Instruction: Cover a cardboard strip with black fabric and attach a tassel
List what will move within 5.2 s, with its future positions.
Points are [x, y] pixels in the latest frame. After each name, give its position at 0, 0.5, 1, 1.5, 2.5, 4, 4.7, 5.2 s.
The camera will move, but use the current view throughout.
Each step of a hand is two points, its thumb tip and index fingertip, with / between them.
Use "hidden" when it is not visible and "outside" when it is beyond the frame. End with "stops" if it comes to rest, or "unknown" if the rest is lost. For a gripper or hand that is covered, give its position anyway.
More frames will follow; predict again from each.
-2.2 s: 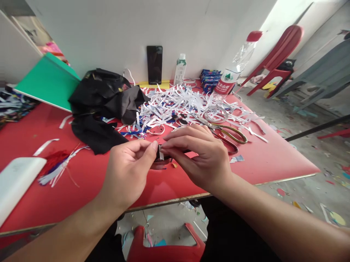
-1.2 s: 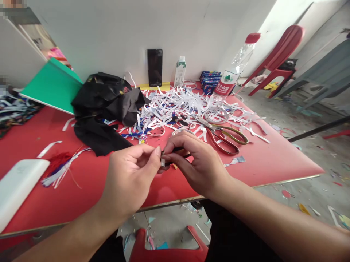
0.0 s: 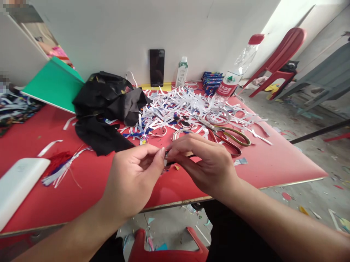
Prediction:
cardboard strip covered in black fabric: [175, 157] [156, 140] [173, 159] [176, 169] [181, 165] [164, 131] [170, 132] [173, 128]
left hand: [167, 150]/[171, 158] [143, 131]/[146, 141] [157, 135]/[164, 148] [157, 145]/[163, 146] [167, 158]/[169, 151] [165, 145]/[155, 134] [166, 149]/[157, 160] [165, 144]/[163, 158]
right hand: [170, 152]/[170, 160] [176, 145]/[177, 151] [167, 148]/[167, 157] [165, 150]/[167, 157] [172, 158]/[166, 165] [161, 161]/[166, 153] [163, 158]/[163, 156] [169, 147]/[165, 149]

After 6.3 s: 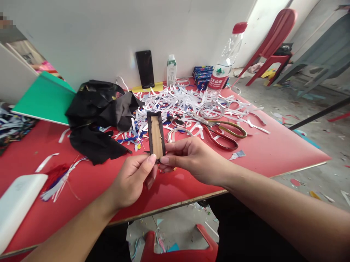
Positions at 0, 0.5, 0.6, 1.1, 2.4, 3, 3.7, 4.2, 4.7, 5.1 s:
cardboard strip covered in black fabric: [156, 137] [155, 139] [153, 139] [169, 141] [148, 165] [151, 164] [155, 162] [158, 163] [159, 165] [160, 166]
thin roll of white double-sided tape: [180, 138] [180, 138] [180, 138] [180, 138] [180, 138] [181, 136] [168, 151] [171, 155] [165, 167] [167, 168]
left hand: [154, 154]/[151, 181] [154, 151]/[144, 177] [153, 150]/[142, 177] [146, 146]/[150, 177] [145, 144]/[140, 147] [151, 148]/[149, 147] [154, 149]/[150, 146] [155, 150]/[154, 151] [159, 155]/[162, 151] [158, 155]/[162, 155]
right hand: [156, 162]/[157, 165] [169, 141]/[161, 121] [166, 148]/[155, 134] [165, 135]/[168, 144] [182, 132]/[179, 131] [179, 128]/[171, 120] [162, 147]/[161, 151] [161, 152]/[163, 158] [155, 150]/[159, 157] [155, 150]/[161, 160]

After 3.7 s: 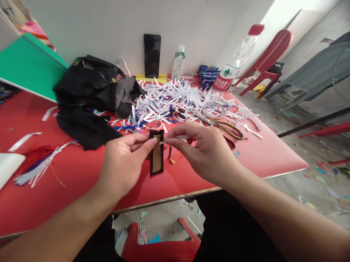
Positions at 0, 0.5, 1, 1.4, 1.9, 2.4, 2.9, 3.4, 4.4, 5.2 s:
cardboard strip covered in black fabric: [157, 153] [159, 153] [162, 155] [164, 156] [162, 156] [166, 156] [166, 161] [162, 162] [147, 162] [166, 161]
thin roll of white double-sided tape: [178, 140] [179, 145] [173, 156] [176, 158] [182, 143] [185, 146] [182, 144] [182, 145] [184, 133] [174, 129]
left hand: [158, 138]/[152, 136] [159, 140]/[156, 141] [163, 144]/[166, 141] [163, 145]/[167, 145] [160, 139]/[157, 141] [161, 140]/[162, 138] [166, 142]/[164, 143] [165, 142]/[166, 145] [156, 136]/[151, 145] [161, 139]/[159, 143]
right hand: [167, 137]/[165, 141] [165, 142]/[166, 149] [160, 138]/[163, 147] [161, 139]/[165, 150] [169, 138]/[166, 139] [169, 138]/[165, 145] [167, 139]/[162, 147] [166, 143]/[166, 145] [175, 136]/[172, 141] [163, 140]/[161, 144]

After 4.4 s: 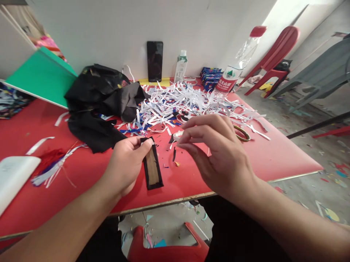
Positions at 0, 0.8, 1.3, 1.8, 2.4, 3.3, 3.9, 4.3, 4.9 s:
cardboard strip covered in black fabric: [151, 164] [171, 163] [174, 156] [183, 168] [168, 145] [176, 152] [176, 152] stops
thin roll of white double-sided tape: [187, 136] [178, 131] stops
left hand: [160, 139]/[155, 147] [165, 141]/[163, 145] [171, 145]/[169, 149] [173, 153]/[167, 162] [159, 137]/[154, 144] [163, 142]/[162, 149] [161, 143]/[163, 151] [161, 148]/[165, 155] [161, 146]/[163, 154]
right hand: [179, 138]/[176, 143] [167, 143]/[165, 146] [169, 143]/[172, 149] [189, 120]/[191, 128] [168, 163]/[178, 167] [165, 148]/[163, 148] [165, 149]/[163, 150] [164, 151]/[164, 152] [163, 151]/[162, 153]

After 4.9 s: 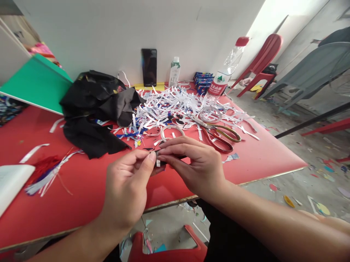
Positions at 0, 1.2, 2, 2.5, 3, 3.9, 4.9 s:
cardboard strip covered in black fabric: [170, 157] [170, 154] [168, 153] [160, 149] [165, 157] [172, 163] [184, 159]
left hand: [157, 150]/[159, 158] [158, 153]/[161, 157] [159, 152]/[162, 156] [147, 140]/[146, 147] [153, 143]/[152, 149] [155, 146]/[155, 149] [149, 159]/[162, 144]
right hand: [159, 155]/[158, 157] [161, 153]/[162, 159] [165, 148]/[164, 157] [159, 155]/[160, 160] [177, 138]/[182, 140] [162, 153]/[164, 152] [169, 153]/[167, 157]

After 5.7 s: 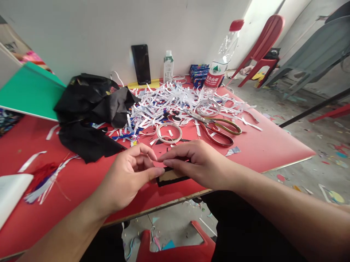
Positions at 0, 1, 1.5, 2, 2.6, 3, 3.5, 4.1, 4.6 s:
cardboard strip covered in black fabric: [173, 175] [165, 169] [159, 144] [148, 112] [157, 109] [159, 112] [157, 114] [153, 115] [154, 110]
left hand: [167, 167]/[157, 164] [149, 153]/[150, 181] [144, 126]/[146, 153] [121, 96]/[131, 120] [138, 103]/[143, 124] [139, 107]/[144, 126] [137, 108]/[142, 129] [136, 107]/[141, 128] [138, 105]/[144, 126]
right hand: [163, 164]/[156, 169] [157, 153]/[151, 153] [157, 118]/[151, 130] [153, 100]/[151, 102] [167, 94]/[163, 92] [167, 98]/[165, 101] [172, 98]/[163, 101] [164, 103]/[155, 107] [166, 101]/[158, 103]

